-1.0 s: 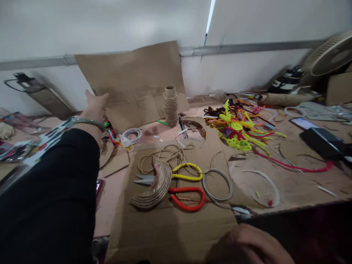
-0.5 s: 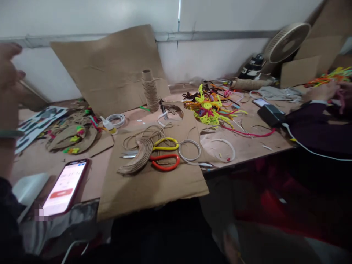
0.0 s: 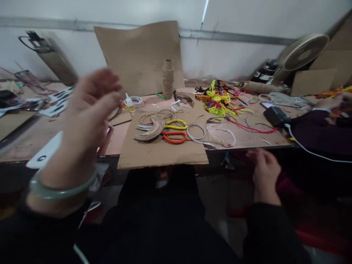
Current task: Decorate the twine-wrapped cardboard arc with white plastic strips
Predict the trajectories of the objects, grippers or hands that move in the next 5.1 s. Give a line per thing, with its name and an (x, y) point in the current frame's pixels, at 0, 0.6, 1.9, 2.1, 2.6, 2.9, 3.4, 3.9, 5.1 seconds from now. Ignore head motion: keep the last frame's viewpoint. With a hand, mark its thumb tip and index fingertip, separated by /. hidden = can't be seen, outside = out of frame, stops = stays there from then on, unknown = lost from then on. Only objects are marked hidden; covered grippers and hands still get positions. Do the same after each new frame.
twine-wrapped cardboard arc: (155, 131) (155, 131) (151, 115) (144, 112) (130, 120) (129, 117) (134, 114) (134, 110) (135, 111)
left hand: (135, 107)/(124, 85) (146, 132)/(147, 127) (135, 128)/(126, 117) (135, 122)/(131, 122) (138, 124)/(138, 125) (139, 126)/(139, 128) stops
right hand: (254, 151)/(250, 149) (193, 135)/(196, 138) (163, 105)/(167, 106) (158, 105)/(164, 108) (144, 122)/(148, 123) (146, 120)/(146, 123) (145, 128)/(144, 128) (146, 128)/(144, 128) (146, 131)/(145, 131)

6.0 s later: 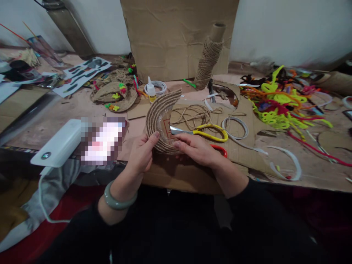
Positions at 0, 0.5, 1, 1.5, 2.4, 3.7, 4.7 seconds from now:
twine-wrapped cardboard arc: (156, 120) (168, 134) (176, 108) (173, 107) (166, 116) stops
scissors with red and yellow handles: (195, 136) (195, 136) (195, 136) (195, 136) (191, 139) (191, 148) (191, 148)
left hand: (161, 132)/(164, 131) (170, 142)/(169, 146) (161, 135)/(167, 141) (148, 128)/(147, 132) (140, 125)/(138, 131) stops
right hand: (173, 143)/(172, 145) (191, 123)/(187, 134) (207, 111)/(204, 112) (197, 118)/(199, 116) (211, 146)/(207, 135) (201, 132)/(198, 136) unknown

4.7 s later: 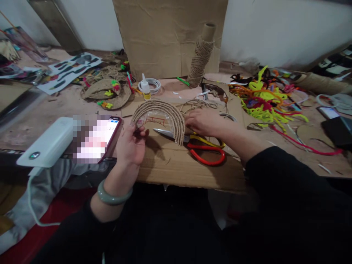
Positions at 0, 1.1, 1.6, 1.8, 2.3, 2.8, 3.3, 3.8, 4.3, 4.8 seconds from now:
twine-wrapped cardboard arc: (161, 111) (158, 116) (164, 124) (162, 125) (150, 104) (168, 116) (171, 122) (158, 123) (161, 124) (159, 126)
thin white tape ring: (226, 120) (227, 125) (220, 123) (219, 123) (220, 124) (219, 121) stops
left hand: (135, 121)/(135, 126) (137, 126)/(138, 128) (140, 134)/(142, 134) (140, 135)/(141, 135) (123, 123)/(125, 125) (140, 125)/(142, 127) (152, 128)/(152, 128) (152, 130)/(152, 126) (150, 130)/(153, 126) (151, 131)/(151, 124)

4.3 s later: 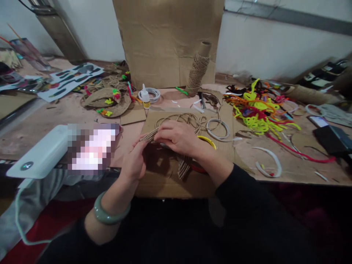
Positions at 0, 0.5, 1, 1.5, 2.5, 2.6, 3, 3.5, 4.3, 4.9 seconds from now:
twine-wrapped cardboard arc: (161, 133) (159, 135) (159, 136) (160, 134) (159, 134) (159, 134) (159, 133) (162, 132) (165, 127) (173, 139)
left hand: (150, 138)/(154, 134) (151, 139)/(151, 132) (158, 142)/(152, 133) (156, 142)/(151, 134) (155, 141)/(151, 134) (155, 141)/(151, 134) (155, 141)/(150, 135) (153, 139)/(145, 135) (152, 138)/(143, 136) (166, 146)/(163, 145)
right hand: (158, 139)/(155, 141) (159, 138)/(156, 142) (159, 139)/(156, 142) (162, 137)/(162, 138) (159, 138)/(163, 140) (159, 138)/(162, 140) (159, 140)/(162, 140) (163, 135)/(166, 138) (164, 132)/(165, 124) (168, 142)/(162, 135)

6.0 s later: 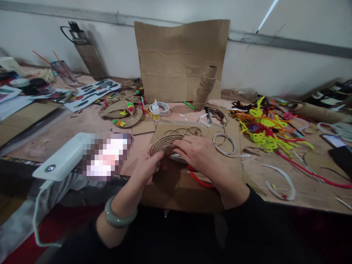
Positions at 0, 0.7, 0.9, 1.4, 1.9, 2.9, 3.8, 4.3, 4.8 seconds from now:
twine-wrapped cardboard arc: (172, 142) (171, 142) (170, 143) (169, 142) (168, 141) (168, 149) (166, 145) (166, 146) (167, 152)
left hand: (167, 151)/(164, 147) (167, 150)/(166, 145) (167, 150)/(166, 148) (167, 151)/(166, 148) (164, 151)/(166, 147) (169, 154)/(170, 154) (167, 154)/(169, 151) (166, 154)/(168, 150) (169, 152)/(172, 156)
right hand: (176, 149)/(175, 146) (176, 147)/(176, 148) (172, 148)/(173, 147) (172, 146)/(174, 149) (173, 144)/(175, 146) (172, 150)/(171, 139) (173, 146)/(175, 147) (173, 144)/(180, 129) (173, 151)/(176, 139)

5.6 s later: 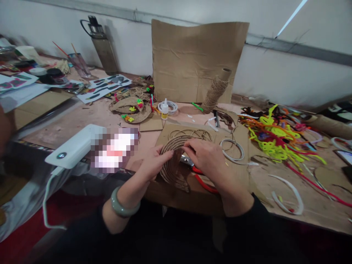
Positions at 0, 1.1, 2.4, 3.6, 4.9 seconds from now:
twine-wrapped cardboard arc: (171, 152) (167, 162) (166, 166) (172, 182) (172, 175)
left hand: (176, 153)/(177, 149) (177, 152)/(177, 148) (175, 149)/(175, 145) (176, 156)/(176, 152) (167, 149)/(169, 143)
right hand: (184, 147)/(186, 149) (179, 150)/(179, 139) (180, 145)/(181, 150) (183, 148)/(178, 150) unknown

